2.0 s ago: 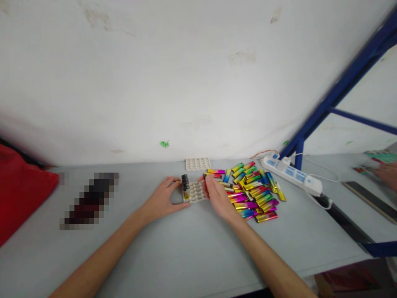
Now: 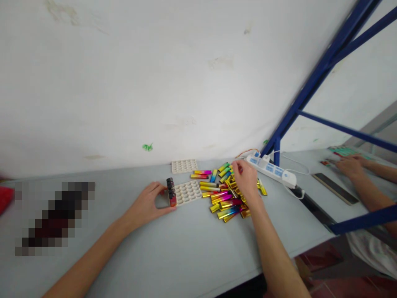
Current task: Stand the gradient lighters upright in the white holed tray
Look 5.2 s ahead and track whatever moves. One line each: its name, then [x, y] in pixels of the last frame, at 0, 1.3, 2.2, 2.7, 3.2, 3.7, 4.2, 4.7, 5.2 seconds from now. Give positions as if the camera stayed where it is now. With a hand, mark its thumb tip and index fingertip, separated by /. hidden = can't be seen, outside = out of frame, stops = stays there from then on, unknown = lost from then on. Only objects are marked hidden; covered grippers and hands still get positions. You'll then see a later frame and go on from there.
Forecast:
white holed tray: [185, 194] [186, 193] [184, 195] [185, 205] stops
blue-gold gradient lighter: hidden [210, 164] [194, 182] [182, 188] [178, 187] stops
blue-gold gradient lighter: [247, 178] [247, 178] [247, 178] [247, 178] [247, 178] [248, 175] [247, 173] [221, 169] [211, 177]
left hand: [176, 207]/[167, 197] [176, 207]/[169, 197] [175, 208]/[169, 197] [172, 217]/[173, 197] stops
right hand: [234, 163]/[230, 167] [205, 160]/[207, 159] [187, 179]/[189, 187] [179, 187]/[185, 194] [188, 186]/[187, 186] [241, 172]/[242, 168] [245, 173]/[244, 173] [217, 166]/[217, 165] [200, 173]/[201, 183]

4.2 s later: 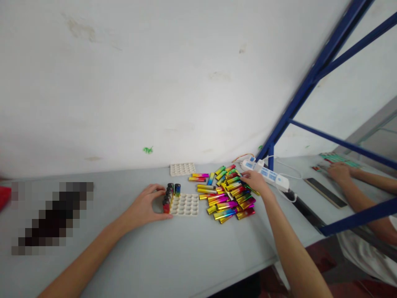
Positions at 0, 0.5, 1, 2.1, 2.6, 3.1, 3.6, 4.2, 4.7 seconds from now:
blue-gold gradient lighter: [243, 176] [219, 170] [211, 176] [183, 189] [180, 192] [178, 192] stops
right hand: [241, 177]/[240, 176] [214, 169]/[215, 168] [198, 175]/[199, 185] [178, 192]/[181, 197] [176, 197]/[179, 196] [179, 197]/[182, 201] [205, 178]/[202, 177] [205, 180]/[200, 177] [201, 171]/[200, 171]

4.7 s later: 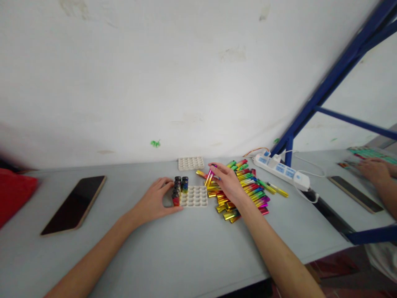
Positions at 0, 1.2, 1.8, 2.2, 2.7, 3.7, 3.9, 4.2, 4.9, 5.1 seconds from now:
magenta-gold gradient lighter: [210, 176] [197, 180] [185, 190] stops
blue-gold gradient lighter: [221, 174] [221, 174] [221, 174] [221, 174] [222, 175] [205, 178] [206, 181] [203, 182] [201, 181] [198, 183]
right hand: [210, 166]/[209, 166] [193, 179]/[196, 186] [183, 191]/[190, 196] [180, 195]/[188, 194] [222, 170]/[222, 171] [206, 171]/[203, 173] [200, 174]/[197, 178] [195, 181]/[195, 184] [195, 181]/[194, 185] [195, 183]/[191, 184]

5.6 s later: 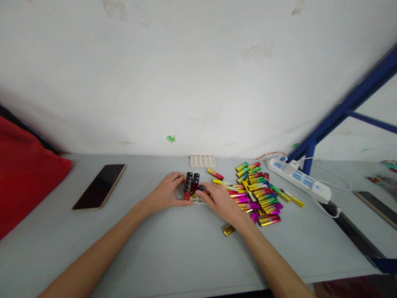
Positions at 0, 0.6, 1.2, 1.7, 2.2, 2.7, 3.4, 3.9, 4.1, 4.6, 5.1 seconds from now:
white holed tray: [199, 195] [198, 194] [201, 192] [201, 192] [201, 192] [201, 192] [202, 190] [203, 189] [203, 189] [203, 191] [203, 187]
silver-gold gradient lighter: [221, 183] [221, 183] [221, 183] [221, 183] [223, 184] [223, 177] [232, 177] [221, 184] [220, 183] [208, 191] [200, 193]
right hand: [195, 192]/[199, 197] [195, 195]/[196, 193] [215, 178]/[214, 181] [224, 181]/[222, 182] [228, 188]/[229, 187] [233, 178]/[230, 176] [230, 164]/[227, 170] [214, 173]/[222, 188] [213, 175]/[218, 187] [202, 185]/[206, 194] [195, 197]/[196, 194]

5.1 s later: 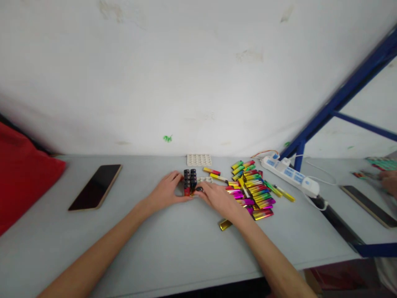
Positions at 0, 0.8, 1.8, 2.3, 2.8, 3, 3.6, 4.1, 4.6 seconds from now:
white holed tray: [200, 185] [195, 190] [194, 191] stops
silver-gold gradient lighter: [197, 191] [185, 191] stops
silver-gold gradient lighter: [219, 177] [218, 177] [222, 171] [220, 174] [211, 174] [207, 174] [197, 178] stops
left hand: [192, 197]/[184, 185] [185, 198]/[183, 186] [186, 201]/[182, 186] [183, 200]/[181, 184] [185, 200]/[181, 186] stops
right hand: [192, 195]/[193, 192] [219, 178]/[219, 177] [222, 164]/[220, 170] [219, 162]/[215, 178] unknown

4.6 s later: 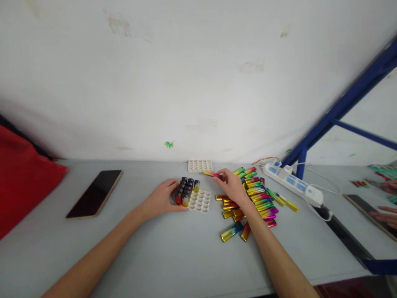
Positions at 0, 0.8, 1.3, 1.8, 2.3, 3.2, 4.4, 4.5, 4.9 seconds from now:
red-gold gradient lighter: [212, 175] [216, 181] [212, 182] [203, 189] [196, 188] stops
green-gold gradient lighter: [241, 176] [241, 176] [241, 176] [241, 176] [241, 176] [238, 176] [218, 175] [219, 183] [220, 180]
right hand: [212, 177]/[214, 176] [214, 165]/[214, 185] [213, 170]/[204, 185] [200, 185]/[201, 187] [192, 189]/[194, 188] [241, 172]/[239, 166] [215, 167]/[214, 172] [214, 171]/[211, 179] [208, 173]/[212, 188]

